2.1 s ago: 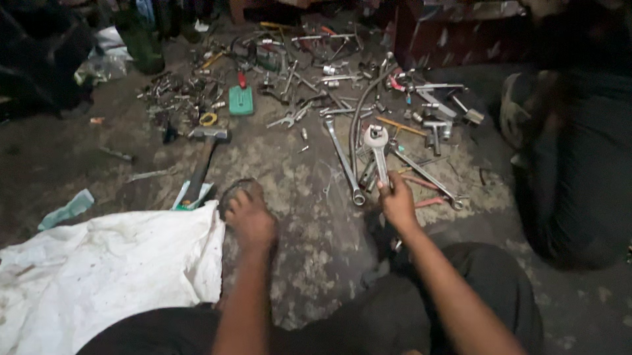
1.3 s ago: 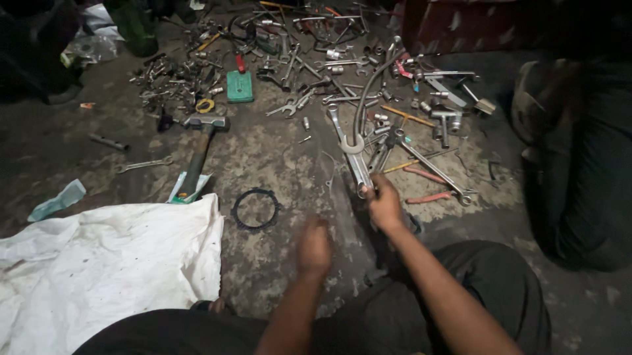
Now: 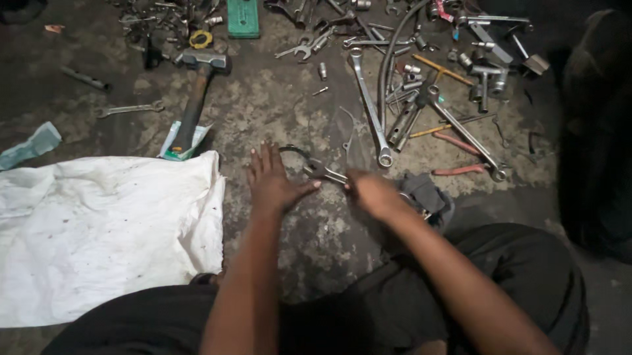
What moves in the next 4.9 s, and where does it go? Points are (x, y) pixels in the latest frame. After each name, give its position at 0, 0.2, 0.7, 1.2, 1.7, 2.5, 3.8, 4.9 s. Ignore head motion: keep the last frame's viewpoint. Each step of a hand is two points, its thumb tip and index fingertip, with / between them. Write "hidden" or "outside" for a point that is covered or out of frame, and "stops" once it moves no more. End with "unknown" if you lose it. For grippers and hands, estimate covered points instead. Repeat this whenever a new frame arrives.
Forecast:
large silver open-end wrench: (367, 189) (372, 191) (370, 177) (368, 197) (373, 181) (364, 208) (372, 187) (364, 206)
black notched ring plate: (288, 168) (292, 168) (292, 168) (291, 171) (295, 175) (293, 180) (297, 169) (295, 183)
left hand: (318, 187)/(275, 142) (310, 190)/(277, 143) (313, 189)/(278, 146) (313, 189)/(277, 149) (315, 196)/(278, 153) (317, 196)/(280, 153) (318, 190)/(282, 146) (317, 201)/(281, 157)
right hand: (353, 192)/(351, 183) (357, 194)/(356, 186) (358, 182)/(360, 178) (344, 189)/(351, 188) (355, 163)/(359, 166) (343, 205)/(353, 204) (353, 164)/(355, 174) (344, 198)/(353, 200)

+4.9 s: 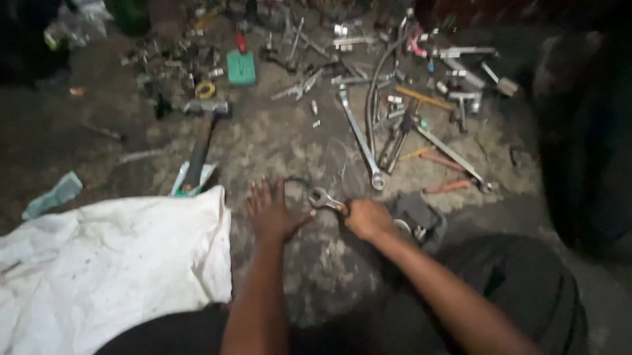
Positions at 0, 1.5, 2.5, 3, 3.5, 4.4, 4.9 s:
large silver open-end wrench: (359, 215) (362, 191) (360, 182) (358, 206) (359, 181) (368, 196) (366, 201)
right hand: (340, 208)/(349, 210) (343, 181)/(363, 194) (346, 165)/(349, 173) (335, 199)/(345, 200) (345, 166)/(349, 176) (345, 188)/(353, 194) (342, 199)/(354, 203)

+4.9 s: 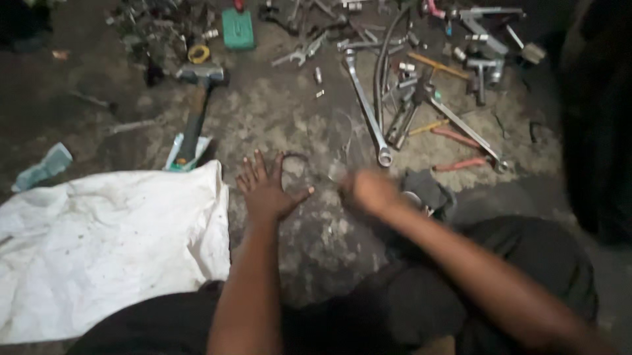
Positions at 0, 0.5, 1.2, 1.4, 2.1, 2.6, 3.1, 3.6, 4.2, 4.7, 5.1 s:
large silver open-end wrench: (369, 189) (369, 186) (433, 141) (418, 147) (384, 163) (368, 169) (363, 176) (358, 159) (362, 185) (365, 168) (371, 148)
right hand: (344, 188)/(356, 191) (346, 180)/(354, 181) (408, 141)/(415, 155) (403, 160)/(422, 165) (439, 134)/(435, 152) (342, 178)/(347, 161) (339, 170)/(349, 172) (340, 152)/(340, 157) (330, 171)/(344, 176) (339, 156)/(350, 166) (355, 135)/(362, 139)

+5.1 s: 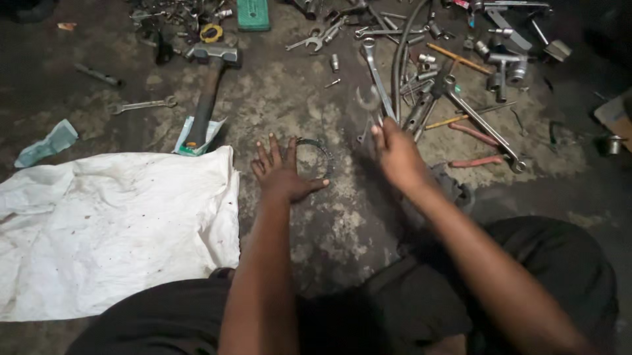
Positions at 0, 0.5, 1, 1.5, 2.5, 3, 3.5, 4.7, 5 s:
large silver open-end wrench: (391, 144) (379, 189) (378, 156) (381, 182) (380, 167) (381, 190) (383, 175) (383, 172) (385, 164)
left hand: (327, 187)/(290, 136) (319, 196)/(288, 139) (321, 196)/(290, 140) (321, 195)/(291, 137) (320, 205)/(290, 149) (325, 199)/(295, 143) (332, 190)/(306, 138) (332, 191)/(305, 135) (327, 192)/(295, 133)
right hand: (376, 131)/(382, 134) (350, 185)/(352, 179) (358, 141)/(360, 139) (350, 155)/(361, 169) (353, 156)/(359, 164) (350, 175)/(360, 179) (357, 164)/(361, 170) (360, 167)/(365, 173) (361, 150)/(364, 154)

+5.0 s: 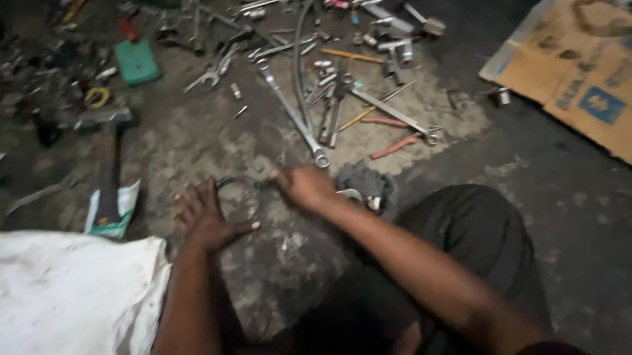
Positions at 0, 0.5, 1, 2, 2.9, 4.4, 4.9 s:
large silver open-end wrench: (304, 183) (299, 189) (300, 212) (301, 221) (297, 207) (335, 152) (335, 152)
black notched ring plate: (235, 200) (233, 208) (229, 207) (229, 212) (228, 208) hidden (249, 263)
flat grey metal blade: (389, 19) (389, 19) (389, 19) (389, 19) (389, 19) (411, 70) (374, 167)
left hand: (256, 227)/(207, 178) (253, 235)/(223, 186) (252, 233)/(220, 183) (256, 236)/(218, 188) (254, 233)/(210, 186) (237, 313)/(206, 259) (260, 292)/(231, 236)
right hand: (274, 177)/(282, 179) (276, 182)/(285, 186) (261, 210)/(280, 214) (268, 218)/(284, 219) (272, 200)/(278, 196) (411, 74)/(418, 70) (379, 186)/(361, 153)

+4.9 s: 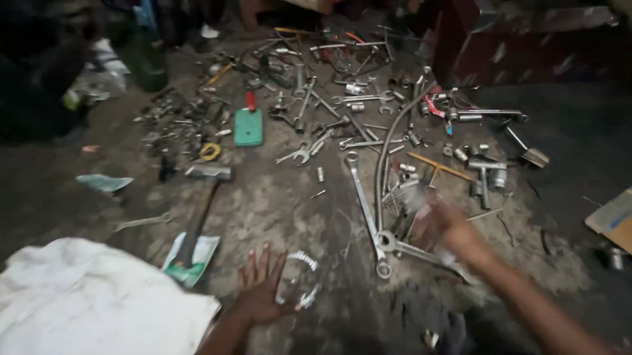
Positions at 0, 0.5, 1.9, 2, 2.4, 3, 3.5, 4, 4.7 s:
black notched ring plate: (294, 281) (285, 238) (284, 223) (285, 221) (286, 221) (285, 222) (285, 222) (285, 217) (280, 224)
flat grey metal blade: (427, 219) (356, 233) (317, 227) (318, 225) (317, 231) (309, 234) (306, 240) (314, 220) (313, 242)
left hand: (299, 311)/(283, 251) (301, 262)/(284, 212) (301, 249)/(272, 200) (301, 249)/(274, 200) (302, 249)/(276, 199) (301, 249)/(274, 200) (300, 248)/(273, 199) (304, 241)/(274, 192) (299, 250)/(268, 202)
right hand: (433, 239)/(422, 203) (350, 234)/(350, 230) (331, 233)/(326, 218) (329, 230)/(327, 217) (322, 229)/(327, 225) (309, 228)/(330, 232) (306, 236)/(321, 239) (315, 216)/(328, 217) (314, 241)/(326, 241)

